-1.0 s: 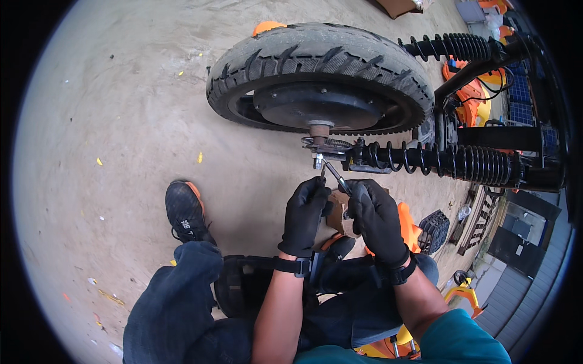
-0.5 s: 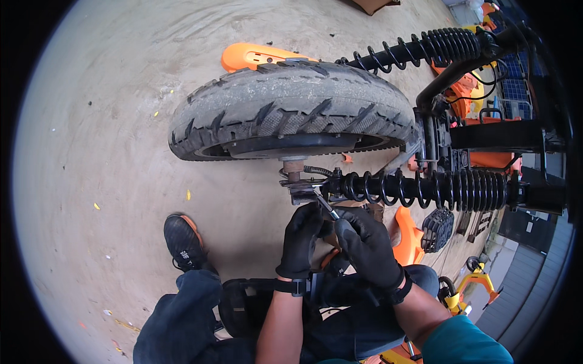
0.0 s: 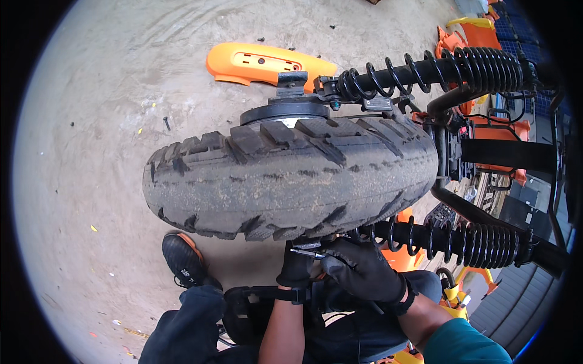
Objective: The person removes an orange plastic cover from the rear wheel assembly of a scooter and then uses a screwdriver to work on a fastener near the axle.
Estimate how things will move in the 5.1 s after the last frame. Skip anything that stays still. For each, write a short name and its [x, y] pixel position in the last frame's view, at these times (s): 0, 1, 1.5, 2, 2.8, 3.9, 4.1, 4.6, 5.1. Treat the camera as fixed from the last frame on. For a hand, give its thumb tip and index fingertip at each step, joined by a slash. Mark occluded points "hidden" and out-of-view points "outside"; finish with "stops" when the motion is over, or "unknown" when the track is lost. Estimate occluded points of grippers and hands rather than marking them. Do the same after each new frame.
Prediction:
chrome driver tool with dark handle: [314, 255] [318, 248] [317, 273] [316, 285] [326, 306] [319, 295] [320, 292] [342, 245] [333, 238]
short thin screwdriver: hidden hidden [312, 222] [310, 216] [306, 210] [304, 208] [307, 211] stops
left hand: [303, 228]/[323, 219] [317, 230]/[320, 218] [315, 237]/[318, 225] [317, 237]/[315, 218] [310, 225]/[310, 212] [298, 220]/[315, 211] [304, 223]/[318, 211] [298, 220]/[309, 208] [302, 220]/[313, 210]
right hand: [332, 266]/[323, 252] [334, 261]/[331, 248] [336, 287]/[331, 272] [333, 297]/[331, 282] [341, 314]/[340, 297] [334, 305]/[335, 283] [335, 302]/[336, 283] [351, 256]/[350, 245] [344, 248]/[343, 241]

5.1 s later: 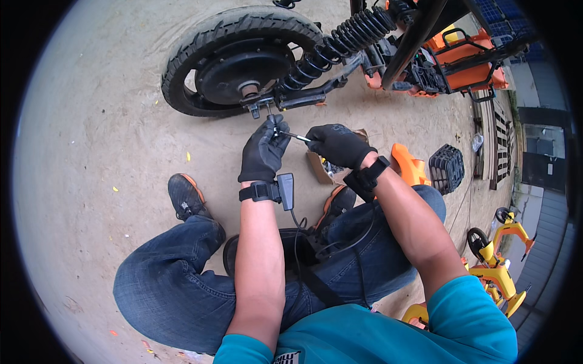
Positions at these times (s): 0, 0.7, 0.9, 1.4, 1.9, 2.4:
chrome driver tool with dark handle: [302, 138] [288, 144] [285, 147] [282, 144] stops
right hand: [314, 145]/[313, 143] [295, 158]/[294, 153] [290, 159]/[288, 152] [284, 156]/[279, 146] [283, 147]/[282, 138] [283, 148]/[280, 139]

